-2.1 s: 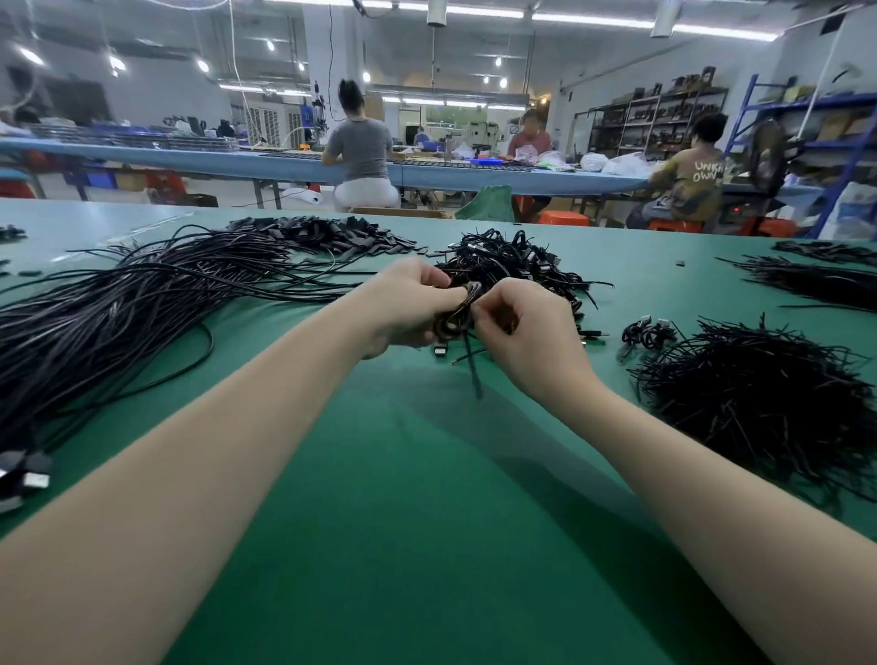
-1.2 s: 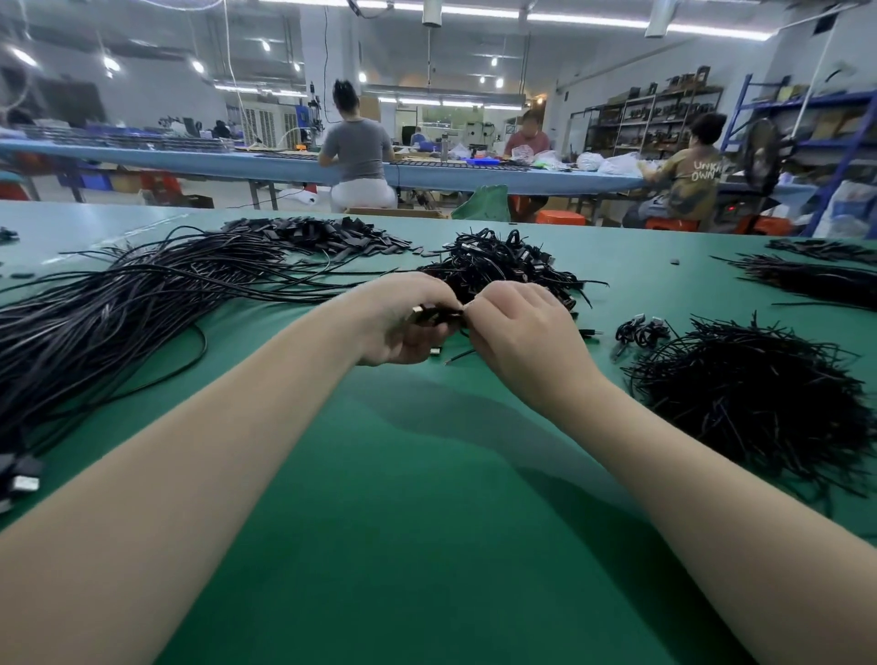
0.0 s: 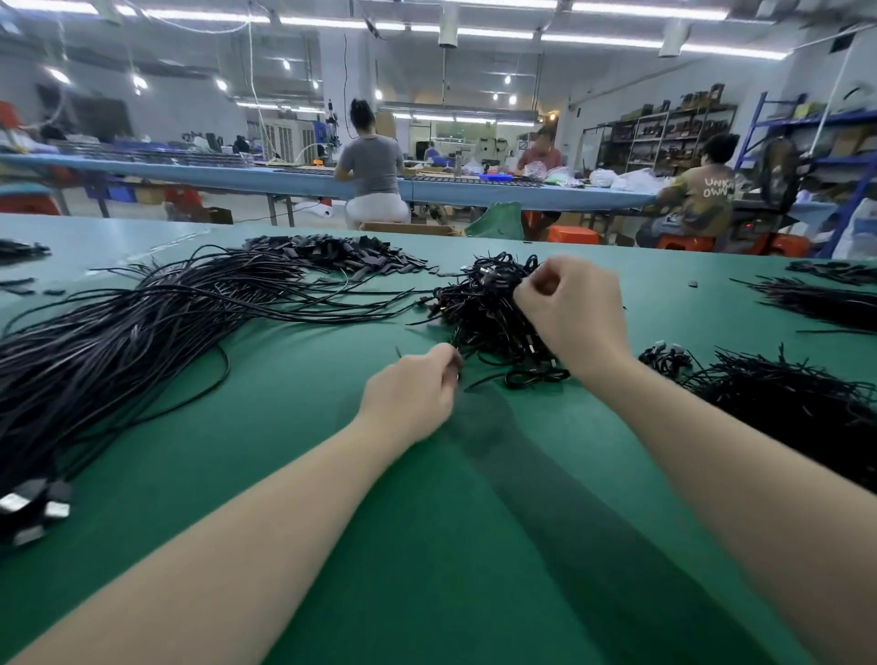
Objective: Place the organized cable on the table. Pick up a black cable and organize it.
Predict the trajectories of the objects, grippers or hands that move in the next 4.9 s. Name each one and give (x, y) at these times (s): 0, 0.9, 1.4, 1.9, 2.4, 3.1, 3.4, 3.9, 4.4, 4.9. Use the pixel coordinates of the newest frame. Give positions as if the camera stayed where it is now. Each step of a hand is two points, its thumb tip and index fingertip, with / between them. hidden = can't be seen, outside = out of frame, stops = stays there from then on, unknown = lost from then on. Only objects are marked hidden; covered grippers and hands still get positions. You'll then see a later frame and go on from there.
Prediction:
black USB cable: hidden hidden (91, 328) outside (488, 305) (422, 324) (408, 354) (443, 276) (439, 312) (387, 269)
left hand: (448, 360)/(456, 357) (123, 369)/(94, 356) (76, 336)/(34, 357) outside (479, 294)/(468, 290) (414, 260)/(426, 278) (423, 238)/(400, 262) (440, 240)/(445, 274) (446, 268)/(456, 310) (380, 146)/(414, 151)
right hand: (531, 275)/(529, 288) (474, 384)/(492, 352) (477, 384)/(486, 360) (477, 368)/(494, 341) (513, 288)/(507, 316) (436, 352)/(424, 385) (429, 357)/(452, 395) (451, 289)/(426, 314) (472, 302)/(503, 340) (432, 356)/(408, 376)

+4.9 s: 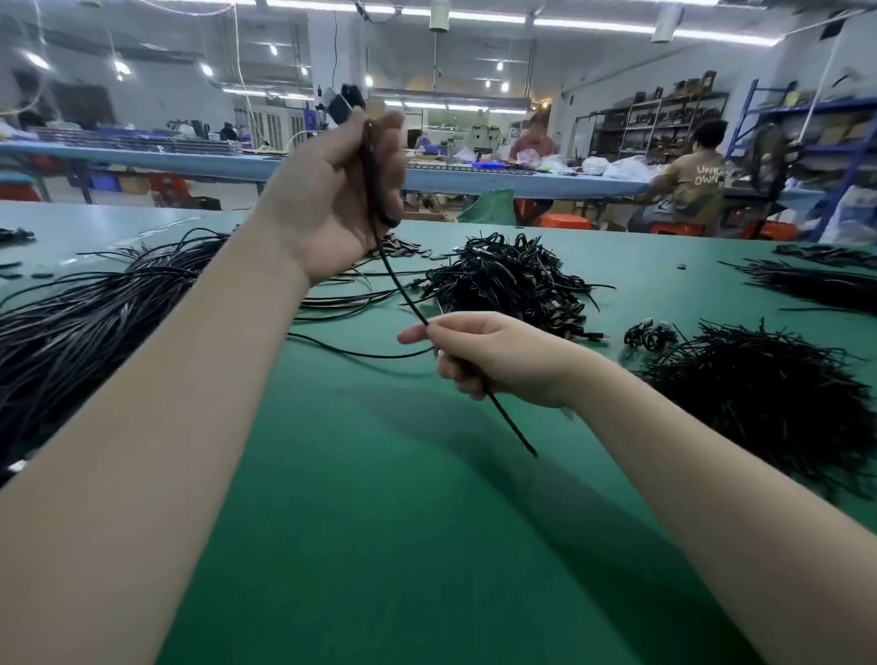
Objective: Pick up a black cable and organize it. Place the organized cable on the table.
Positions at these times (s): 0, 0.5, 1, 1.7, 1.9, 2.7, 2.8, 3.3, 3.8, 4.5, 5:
black USB cable: (380, 240) (433, 266) (438, 290) (453, 307) (466, 305) (478, 326) (477, 331) (479, 334) (492, 314) (488, 332) (479, 339)
left hand: (372, 116)/(405, 120) (439, 217)/(465, 240) (440, 226)/(441, 238) (465, 254)/(476, 274) (474, 263)/(486, 279) (481, 298)/(495, 322) (481, 303)/(492, 327) (475, 302)/(491, 323) (481, 307)/(485, 331) (417, 303)/(421, 240) (439, 358)/(447, 352)
right hand: (425, 327)/(402, 346) (457, 259)/(449, 289) (461, 281)/(447, 286) (450, 296)/(444, 313) (433, 313)/(439, 323) (461, 337)/(481, 349) (462, 344)/(480, 343) (465, 340)/(468, 340) (490, 324)/(502, 346) (489, 342)/(507, 358) (504, 336)/(499, 338)

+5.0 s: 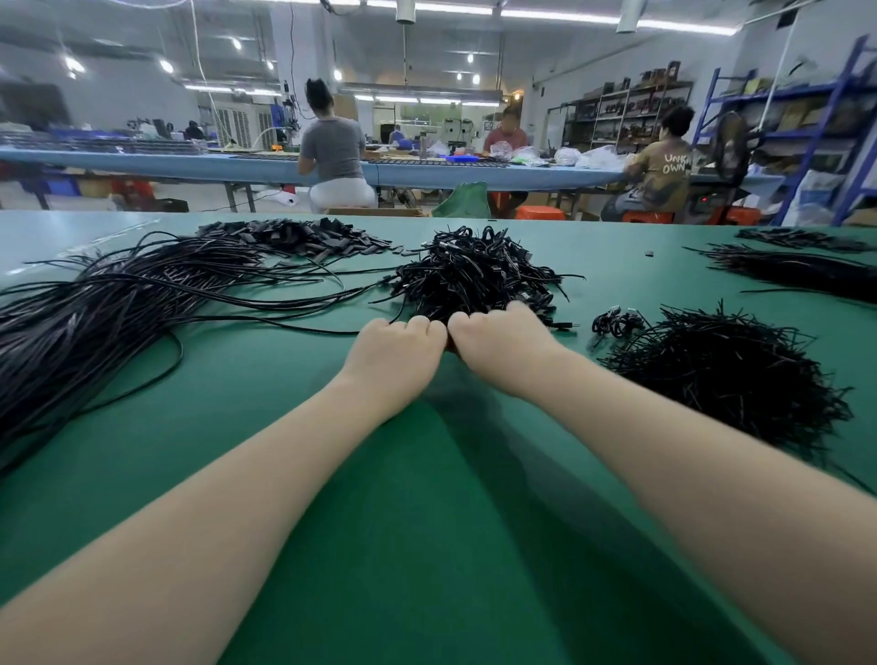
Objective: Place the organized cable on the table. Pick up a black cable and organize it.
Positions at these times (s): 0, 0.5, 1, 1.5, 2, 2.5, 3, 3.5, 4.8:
black USB cable: (447, 333) (427, 321) (424, 316) (424, 316) (433, 336) (523, 376) (452, 299) (448, 302) (452, 308)
black twist tie: hidden hidden (660, 295) (447, 295) (428, 324) (502, 356) (459, 314) (445, 322) (459, 314)
left hand: (407, 355)/(415, 348) (430, 325)/(411, 354) (427, 323)/(405, 354) (428, 324)/(406, 347) (435, 336)/(431, 330) (481, 358)/(471, 365) (451, 310)/(451, 324) (438, 310)/(441, 323) (451, 306)/(457, 288)
right hand: (472, 330)/(466, 331) (658, 284)/(686, 285) (659, 291)/(663, 292) (452, 298)/(447, 292) (436, 327)/(428, 323) (501, 354)/(512, 353) (454, 315)/(455, 321) (442, 321)/(444, 333) (463, 312)/(467, 320)

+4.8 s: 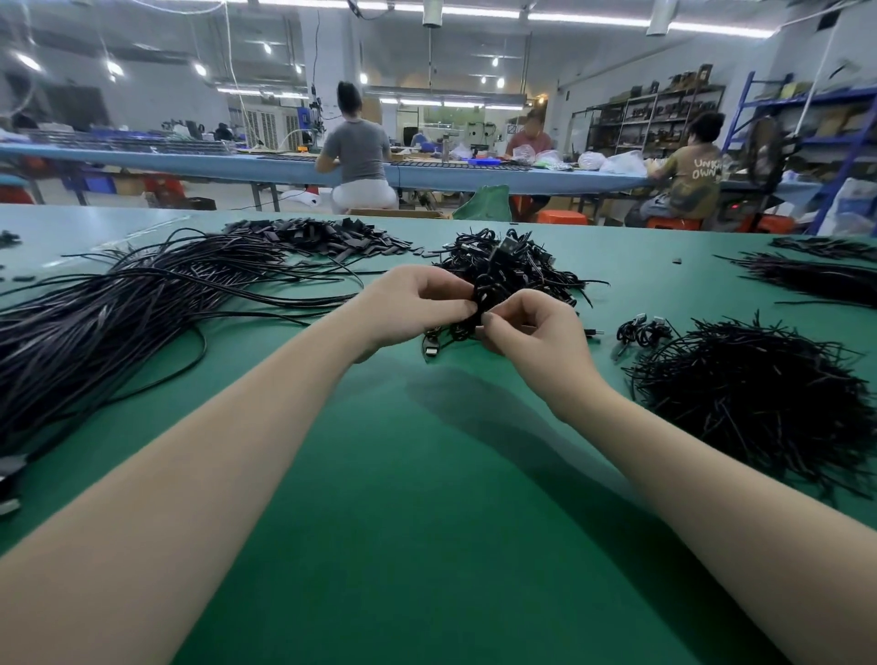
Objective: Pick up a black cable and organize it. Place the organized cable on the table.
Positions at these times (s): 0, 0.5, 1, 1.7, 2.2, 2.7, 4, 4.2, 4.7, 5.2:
black USB cable: (474, 311) (463, 321) (479, 310) (491, 315) (478, 326) (506, 251) hidden hidden hidden hidden
black USB cable: hidden hidden hidden hidden hidden hidden hidden (54, 325) (201, 325) (385, 326)
black twist tie: (481, 318) (473, 318) (487, 309) (499, 311) (489, 312) hidden hidden hidden hidden hidden
left hand: (473, 309)/(480, 292) (464, 321)/(470, 316) (486, 304)/(485, 300) (467, 324)/(505, 302) (490, 303)/(490, 328) (413, 335)/(412, 341) (75, 340)/(15, 354) (52, 336)/(18, 345) unknown
right hand: (485, 316)/(490, 324) (489, 321)/(499, 330) (496, 308)/(492, 319) (506, 319)/(500, 317) (502, 310)/(503, 318) (523, 226)/(519, 236) (460, 365)/(460, 356) (462, 364)/(461, 362) (461, 365)/(460, 361) (438, 263)/(444, 225)

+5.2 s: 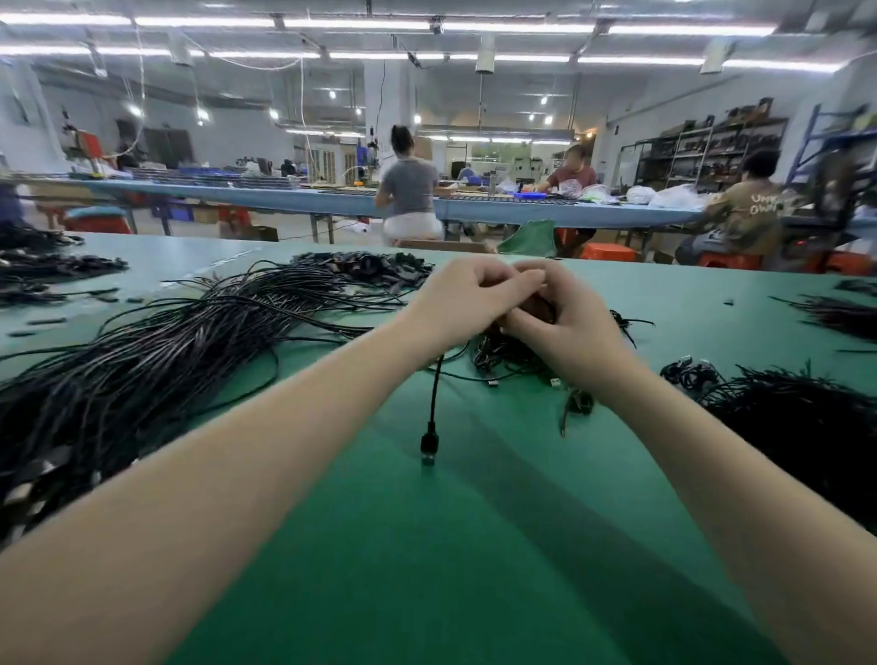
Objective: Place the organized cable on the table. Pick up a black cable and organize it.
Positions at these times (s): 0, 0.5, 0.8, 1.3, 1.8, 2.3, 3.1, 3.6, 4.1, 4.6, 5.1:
black USB cable: (440, 359) (591, 281) (478, 332) (449, 348) (418, 297) (436, 276) (476, 311) (492, 323) (496, 318) (511, 341) (516, 380)
left hand: (536, 271)/(529, 300) (463, 280)/(466, 292) (442, 264)/(472, 284) (492, 327)/(501, 382) (457, 210)/(470, 248) (440, 198)/(481, 209) (472, 229)/(479, 250) (492, 278)/(501, 297) (501, 283)/(517, 298) (509, 324)/(523, 340) (502, 382)/(516, 354)
right hand: (489, 306)/(496, 274) (593, 277)/(608, 290) (491, 352)/(487, 362) (501, 308)/(521, 351) (464, 367)/(478, 406) (454, 367)/(441, 400) (479, 329)/(462, 347) (510, 311)/(490, 324) (476, 329)/(477, 349) (517, 353)/(523, 372) (535, 388)/(530, 395)

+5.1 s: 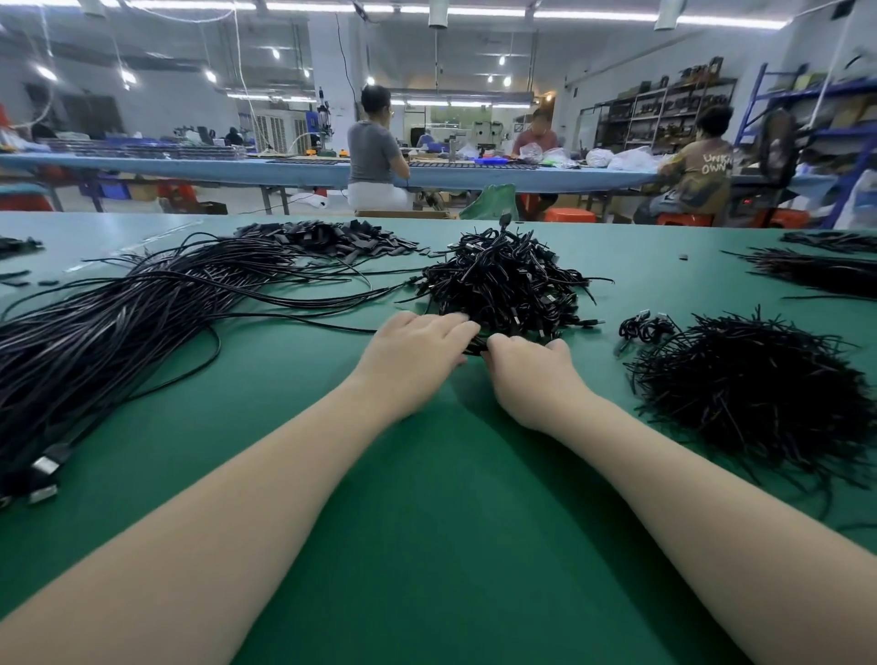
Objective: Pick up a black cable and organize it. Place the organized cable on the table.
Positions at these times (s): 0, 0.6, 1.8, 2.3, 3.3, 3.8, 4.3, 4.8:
black USB cable: (477, 344) (475, 330) (451, 320) (450, 318) (458, 329) (470, 340) (538, 349) (445, 309)
black twist tie: hidden hidden hidden (715, 320) (465, 307) (456, 330) (518, 336) (454, 325)
left hand: (462, 346)/(475, 316) (466, 337)/(454, 349) (448, 329)/(434, 357) (451, 328)/(435, 357) (464, 344)/(449, 355) (471, 347)/(451, 354) (518, 352)/(496, 361) (451, 315)/(457, 323)
right hand: (497, 351)/(492, 359) (563, 319)/(559, 272) (714, 340)/(734, 331) (702, 312)/(724, 310) (468, 294)/(462, 303) (453, 319)/(456, 319) (506, 325)/(521, 342) (457, 323)/(454, 339)

